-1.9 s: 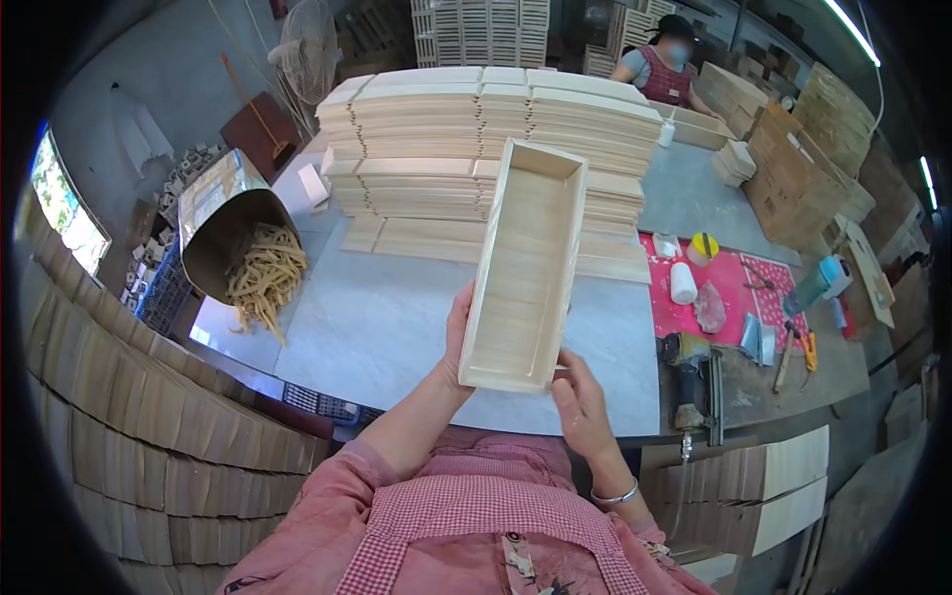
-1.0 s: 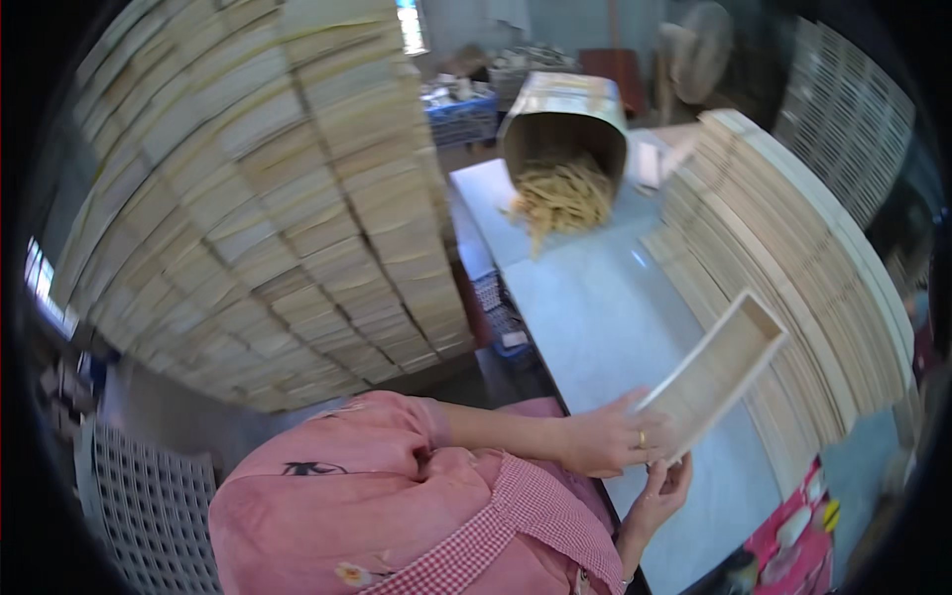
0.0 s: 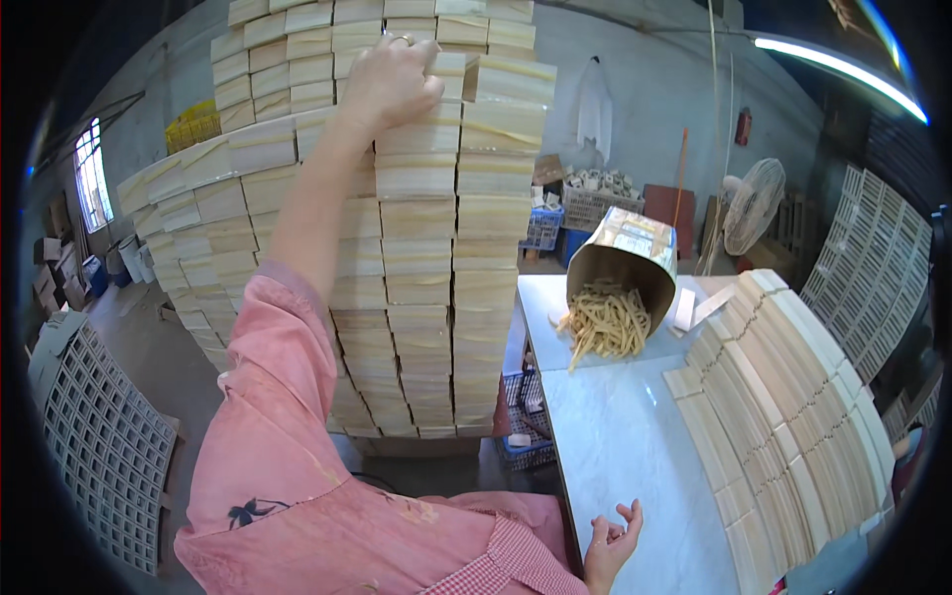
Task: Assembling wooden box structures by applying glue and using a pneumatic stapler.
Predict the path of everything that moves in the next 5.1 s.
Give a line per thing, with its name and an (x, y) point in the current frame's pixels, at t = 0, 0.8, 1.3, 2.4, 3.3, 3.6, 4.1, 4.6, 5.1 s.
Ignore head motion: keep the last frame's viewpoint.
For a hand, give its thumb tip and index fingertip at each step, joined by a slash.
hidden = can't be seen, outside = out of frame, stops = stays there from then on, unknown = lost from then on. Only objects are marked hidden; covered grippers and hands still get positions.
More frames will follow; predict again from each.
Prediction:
foldable wooden frame strip: (720, 476) (720, 476) (734, 492) (712, 549) (673, 530) (653, 516) (658, 500) (658, 493) (659, 487)
left hand: (421, 75)/(422, 52) (496, 84)/(506, 58) unknown
right hand: (599, 523)/(633, 503) (579, 527)/(609, 511) (717, 568)/(738, 559) outside (638, 574)/(645, 568) (630, 557)/(641, 551) (623, 545)/(631, 543) (628, 527)/(637, 526) (630, 525)/(640, 524)

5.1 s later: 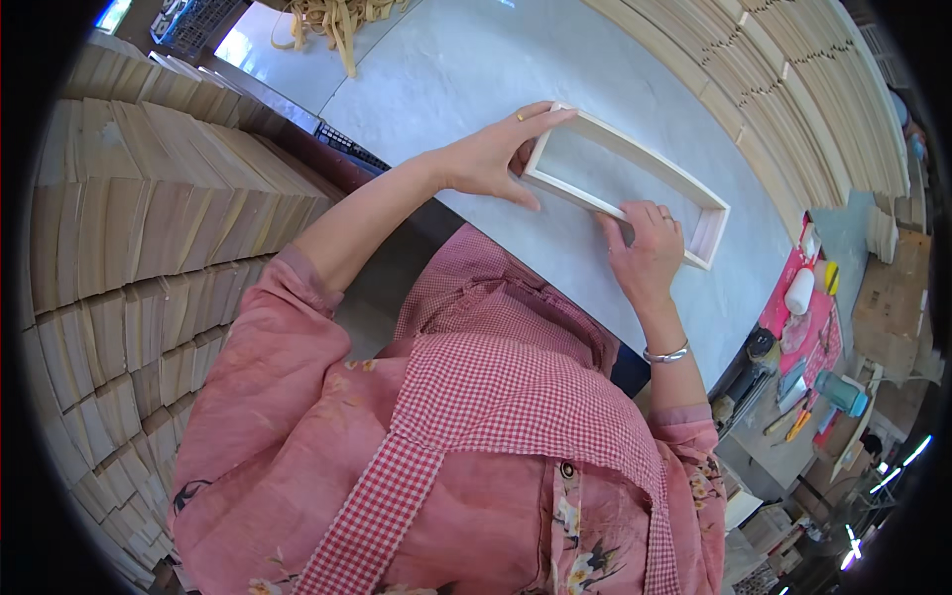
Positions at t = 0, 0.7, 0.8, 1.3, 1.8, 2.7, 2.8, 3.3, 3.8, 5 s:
foldable wooden frame strip: (628, 187) (638, 187) (637, 187) (646, 188) (618, 209) (636, 206) (636, 207) (616, 205) (610, 208) (601, 217)
tan rubber band: hidden hidden hidden (352, 36) (653, 87) (584, 146) (584, 148) (606, 226) (596, 247) hidden
left hand: (542, 185)/(574, 113) (529, 188)/(581, 127) (534, 189)/(576, 131) (547, 182)/(557, 154) (525, 206)/(570, 124) (522, 204)/(555, 118) (522, 198)/(554, 117) (512, 201)/(549, 119) (505, 197)/(542, 120) (491, 182)/(499, 183)
right hand: (606, 217)/(618, 212) (535, 173)/(551, 181) (523, 157)/(541, 158) (364, 54)/(378, 55) (648, 88)/(650, 95) (552, 200)/(548, 187) (536, 204)/(531, 185) (639, 300)/(640, 283) (694, 280)/(706, 242) (687, 281)/(684, 263)

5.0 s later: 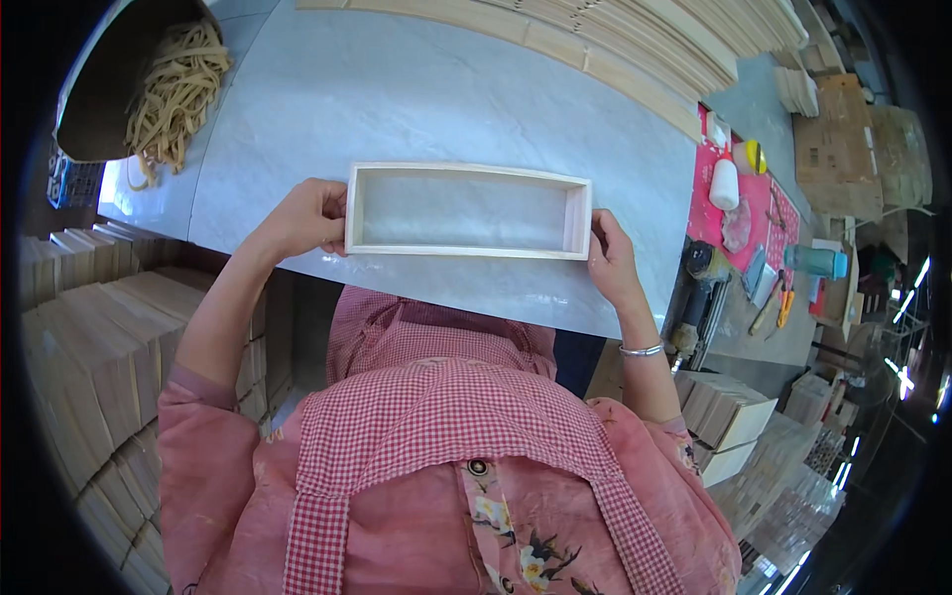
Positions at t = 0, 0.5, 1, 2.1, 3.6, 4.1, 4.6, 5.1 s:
foldable wooden frame strip: (469, 211) (464, 199) (474, 198) (511, 200) (513, 206) (510, 197) stops
white glue bottle with red nozzle: (724, 184) (724, 184) (724, 184) (730, 191) (524, 169) (557, 168) (633, 203) (680, 231)
left hand: (347, 231)/(355, 228) (331, 214)/(346, 184) (341, 211)/(343, 192) (398, 229)/(388, 187) (428, 228)/(416, 189) (424, 229)/(413, 190) (419, 227)/(408, 188) (409, 227)/(404, 189)
right hand: (588, 233)/(577, 216) (584, 221)/(579, 202) (577, 237)/(581, 231) (732, 205)/(758, 206) (520, 175)/(562, 141) (555, 168)/(593, 144) (638, 204)/(669, 190) (687, 232)/(710, 225)

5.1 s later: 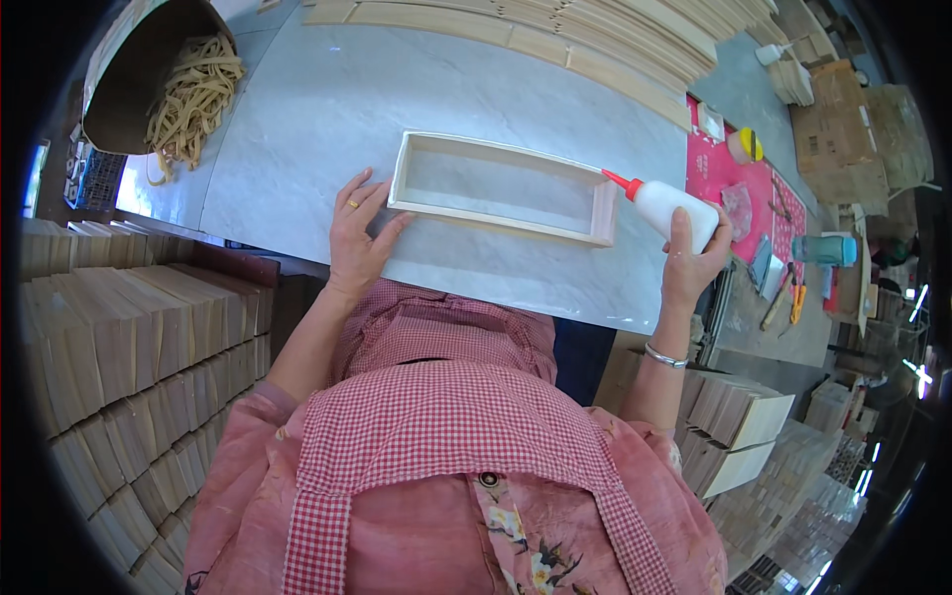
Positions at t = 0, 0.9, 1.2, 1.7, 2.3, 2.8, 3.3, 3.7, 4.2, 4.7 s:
white glue bottle with red nozzle: (672, 213) (678, 274) (561, 248) (504, 226) (612, 262) (672, 288) (710, 241) (717, 170) stops
left hand: (403, 218)/(397, 181) (398, 215)/(390, 180) (413, 215)/(402, 180) (413, 216)/(404, 181) (406, 215)/(399, 183) (399, 216)/(391, 183) (391, 221)/(386, 187) (384, 227)/(381, 193) (369, 210)/(362, 182) (379, 207)/(373, 179)
right hand: (679, 212)/(702, 205) (685, 273)/(712, 260) (572, 249)/(602, 221) (511, 226)/(550, 196) (621, 259)/(651, 243) (679, 286)/(702, 275) (705, 246)/(726, 249) (701, 179)/(721, 190) (784, 333)/(795, 351) (751, 442)/(743, 468)

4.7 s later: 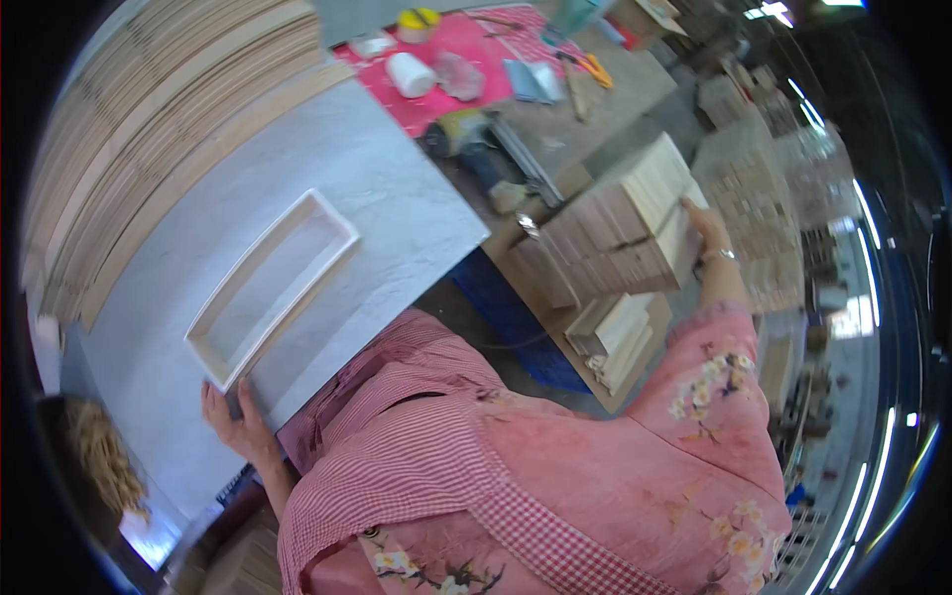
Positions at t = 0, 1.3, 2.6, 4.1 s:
foldable wooden frame strip: (272, 289) (272, 289) (288, 323) (310, 323)
thin wooden base panel: (663, 183) (246, 356) (251, 309) (284, 291)
left hand: (239, 387)/(217, 376) (225, 410)/(227, 386) (237, 388)/(228, 385) (286, 349)/(258, 345)
right hand: (681, 200)/(700, 222) (354, 292)/(277, 267) (338, 254)/(280, 228) (340, 229)/(337, 225)

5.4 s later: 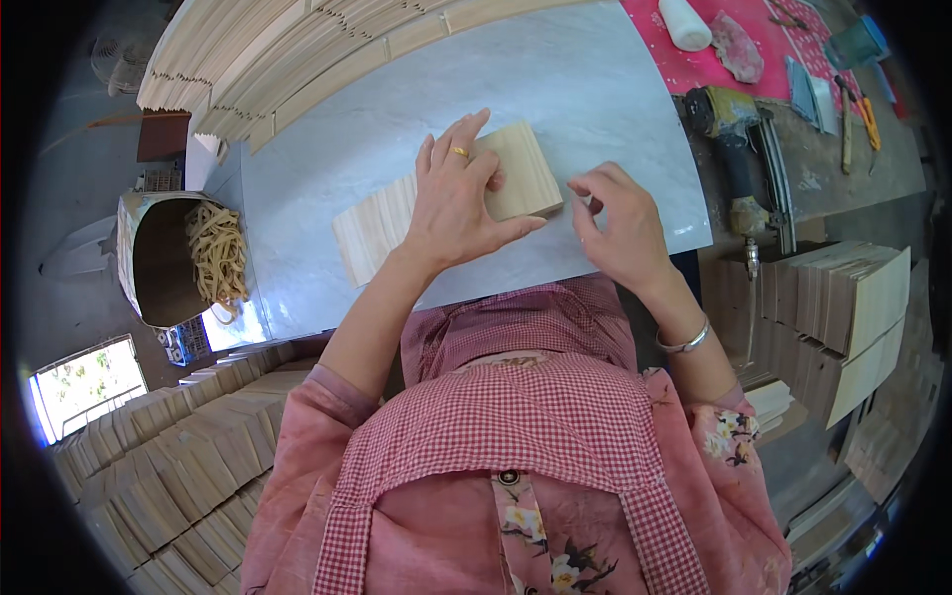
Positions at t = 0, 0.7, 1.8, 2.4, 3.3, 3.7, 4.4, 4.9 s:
thin wooden base panel: (443, 204) (447, 205) (463, 193) (465, 197) (468, 201) stops
pneumatic stapler: (738, 156) (738, 156) (714, 180) (676, 197) (661, 163) (655, 150) (640, 125) (623, 90)
left hand: (526, 215)/(492, 188) (542, 209)/(508, 184) (563, 177)/(534, 154) (565, 176)/(539, 156) (567, 182)/(542, 147) (566, 184)/(543, 147) (567, 184)/(538, 139) (573, 187)/(541, 137)
right hand: (574, 200)/(572, 188) (573, 204)/(568, 201) (703, 221)/(713, 212) (660, 242)/(671, 248) unknown

